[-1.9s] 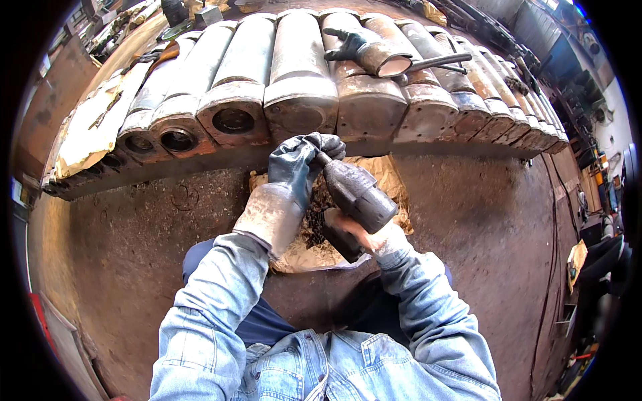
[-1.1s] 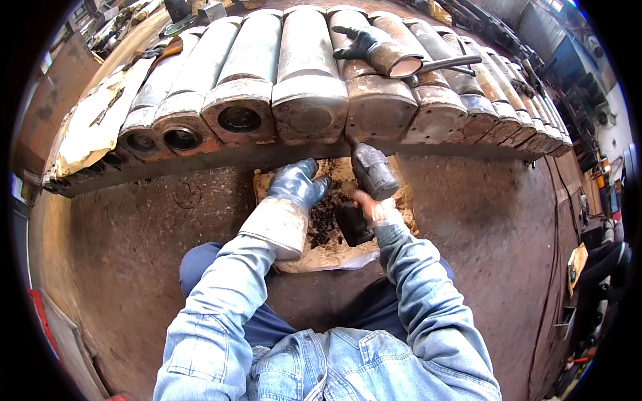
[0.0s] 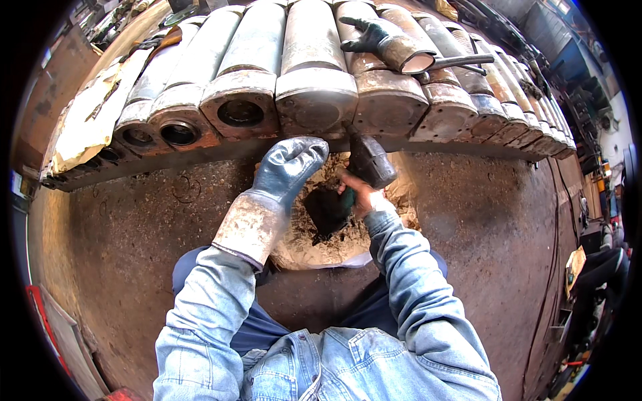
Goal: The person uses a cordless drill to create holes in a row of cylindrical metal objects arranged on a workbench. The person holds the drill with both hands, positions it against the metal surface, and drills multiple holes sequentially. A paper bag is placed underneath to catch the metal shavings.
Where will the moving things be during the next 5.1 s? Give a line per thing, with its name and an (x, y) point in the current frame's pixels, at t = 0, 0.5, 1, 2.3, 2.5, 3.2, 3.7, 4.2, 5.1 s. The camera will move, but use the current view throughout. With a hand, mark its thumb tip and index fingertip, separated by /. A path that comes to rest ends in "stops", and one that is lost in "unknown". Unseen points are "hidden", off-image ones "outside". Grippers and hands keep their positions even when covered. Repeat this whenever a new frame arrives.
black cordless drill: (369, 164) (367, 164) (352, 165) (362, 166) (371, 179) (384, 206) (368, 205) (362, 176) (305, 148)
metal socket bit: (349, 128) (349, 129) (345, 128) (350, 130) (348, 141) (347, 160) (330, 162) (329, 132) (293, 109)
left hand: (314, 152)/(317, 142) (311, 151)/(316, 143) (305, 151)/(310, 142) (307, 137)/(310, 142) (318, 136)/(320, 146) (341, 142)/(358, 140) (317, 145)/(328, 138) (315, 168)/(299, 153) (160, 103)/(208, 92)
right hand: (343, 178)/(344, 172) (339, 171)/(341, 165) (329, 173)/(341, 167) (355, 177)/(364, 162) (352, 195)/(360, 173) (355, 228)/(359, 190) (344, 227)/(346, 190) (331, 196)/(342, 154) (285, 163)/(299, 145)

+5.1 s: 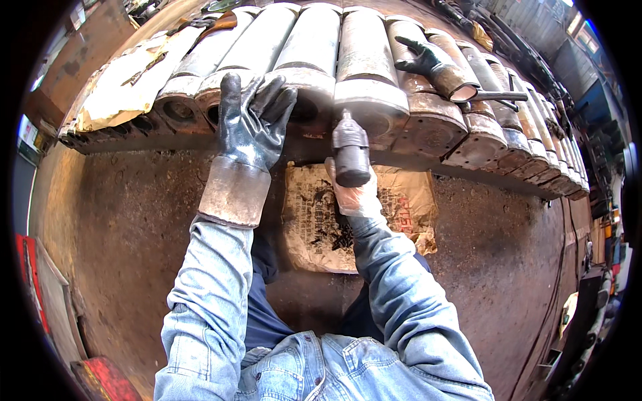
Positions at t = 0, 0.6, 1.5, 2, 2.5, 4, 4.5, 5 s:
black cordless drill: (351, 153) (344, 154) (373, 163) (392, 195) (417, 220) (381, 179) (372, 179) (358, 183)
metal socket bit: (346, 114) (345, 113) (351, 123) (364, 152) (392, 172) (367, 148) (359, 146) (358, 147)
left hand: (225, 78)/(272, 81) (247, 82)/(293, 94) (314, 108)/(322, 130) (365, 126)/(386, 146) (387, 150)/(395, 152) (347, 151)/(343, 147) (337, 145)/(333, 140) (341, 146)/(336, 141)
right hand: (330, 165)/(345, 149) (336, 165)/(343, 153) (345, 172)/(358, 143) (365, 216)/(370, 195) (387, 237)/(399, 196) (354, 193)/(358, 191) (345, 192)/(350, 186) (348, 189)/(359, 175)

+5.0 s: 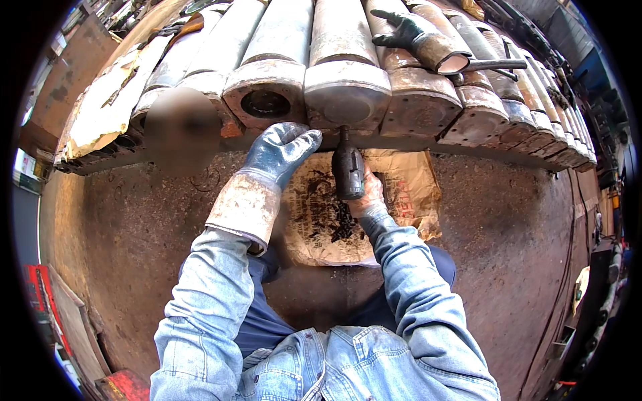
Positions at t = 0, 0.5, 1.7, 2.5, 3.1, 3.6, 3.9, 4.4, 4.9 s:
black cordless drill: (348, 172) (350, 170) (377, 209) (381, 204) (380, 200) (389, 189) (386, 181) (346, 159) (331, 160)
metal socket bit: (343, 134) (344, 133) (351, 163) (349, 159) (346, 155) (362, 146) (363, 140) (324, 126) (321, 122)
left hand: (317, 138)/(312, 133) (317, 138)/(310, 136) (351, 136)/(361, 143) (347, 136)/(349, 140) (346, 142)/(347, 136) (346, 141)/(349, 149) (341, 138)/(334, 159) (266, 107)/(273, 109) (256, 105)/(261, 106)
right hand: (338, 180)/(348, 163) (352, 184)/(364, 168) (350, 224)/(359, 191) (352, 221)/(359, 174) (351, 222)/(360, 183) (357, 206)/(372, 177) (354, 196)/(372, 167) (317, 179)/(341, 166) (309, 176)/(326, 163)

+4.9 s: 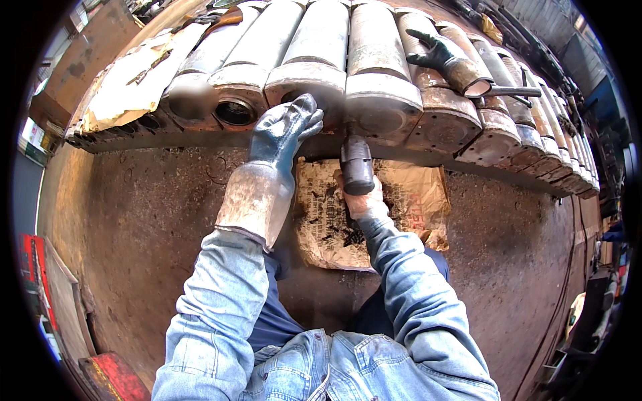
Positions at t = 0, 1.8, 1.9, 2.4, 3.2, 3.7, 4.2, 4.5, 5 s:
black cordless drill: (357, 165) (401, 199) (418, 202) (436, 225) (443, 225) (476, 215) (476, 211) (476, 205) (483, 203)
metal socket bit: (352, 128) (378, 153) (391, 154) (415, 176) (414, 176) (459, 160) (457, 158) (457, 152) (469, 145)
left hand: (303, 102)/(303, 105) (378, 125)/(394, 143) (392, 127)/(413, 142) (411, 143)/(427, 152) (411, 156)/(416, 156) (404, 182)/(402, 175) (403, 181)/(395, 174) (387, 130)/(386, 127) (288, 109)/(330, 106)
right hand: (335, 178)/(351, 168) (372, 212)/(383, 175) (387, 223)/(395, 188) (404, 241)/(420, 197) (414, 244)/(423, 207) (444, 228)/(451, 208) (440, 227)/(448, 206) (439, 220)/(446, 202) (447, 219)/(455, 189)

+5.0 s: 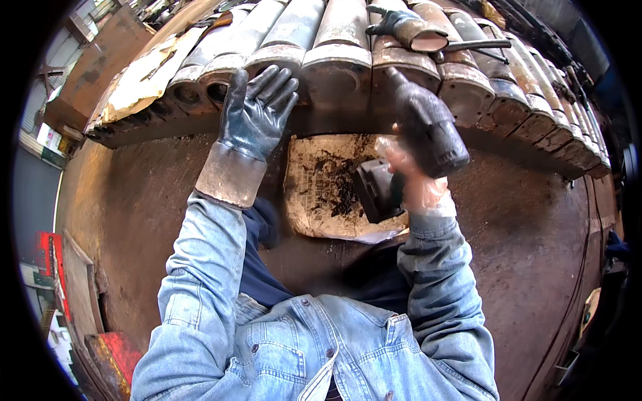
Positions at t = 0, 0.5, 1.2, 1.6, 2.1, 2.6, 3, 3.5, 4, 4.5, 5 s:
black cordless drill: (426, 133) (472, 130) (361, 87) (367, 90) (337, 73) (269, 75) (242, 90) (262, 101) (262, 109) (260, 112) (205, 146)
metal socket bit: (395, 77) (438, 64) (442, 82) (438, 85) (418, 77) (369, 71) (341, 81) (337, 99) (328, 110) (317, 118) (256, 143)
left hand: (236, 71)/(277, 70) (296, 152)/(279, 148) (299, 183)/(288, 184) (312, 188)/(307, 184) (291, 185)/(283, 183) (242, 184)/(237, 180) (215, 178)/(211, 170) (201, 177)/(198, 170) (208, 179)/(203, 173) (202, 171)/(194, 166) (230, 153)/(223, 118)
right hand: (382, 148)/(396, 124) (407, 130)/(431, 103) (417, 153)/(426, 136) (411, 154)/(430, 136) (402, 145)/(411, 134) (354, 142)/(376, 118) (328, 146)/(348, 125) (321, 158)/(342, 135) (315, 162)/(334, 139) (313, 169)/(325, 146) (274, 188)/(270, 159)

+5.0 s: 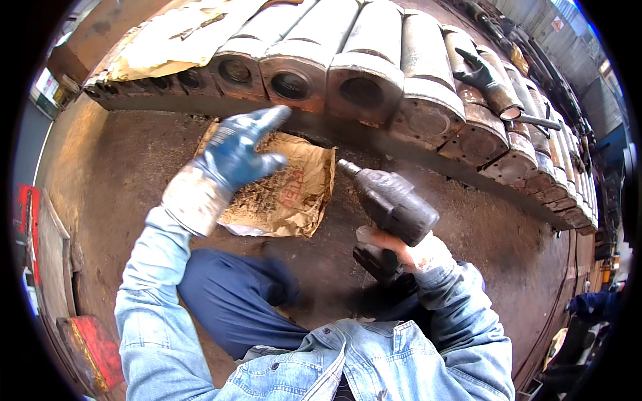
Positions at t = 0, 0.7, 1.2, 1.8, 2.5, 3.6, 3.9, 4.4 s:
black cordless drill: (394, 208) (366, 242) (321, 227) (267, 169) (280, 178) (328, 198) stops
metal socket bit: (348, 168) (266, 161) (251, 154) (232, 128) (238, 134) (341, 133) (354, 143) (372, 132)
left hand: (280, 160)/(286, 109) (270, 169)/(267, 159) (259, 163)/(258, 151) (241, 137)/(238, 128) (247, 146)/(244, 134) (358, 144)/(355, 130) (366, 156)/(364, 143) (390, 151)/(395, 143)
right hand: (368, 234)/(368, 197) (357, 251)/(352, 204) (338, 248)/(330, 208) (274, 185)/(282, 172) (274, 182)/(278, 169) (511, 132)/(512, 125) (477, 80)/(484, 61) (448, 67)/(451, 40)

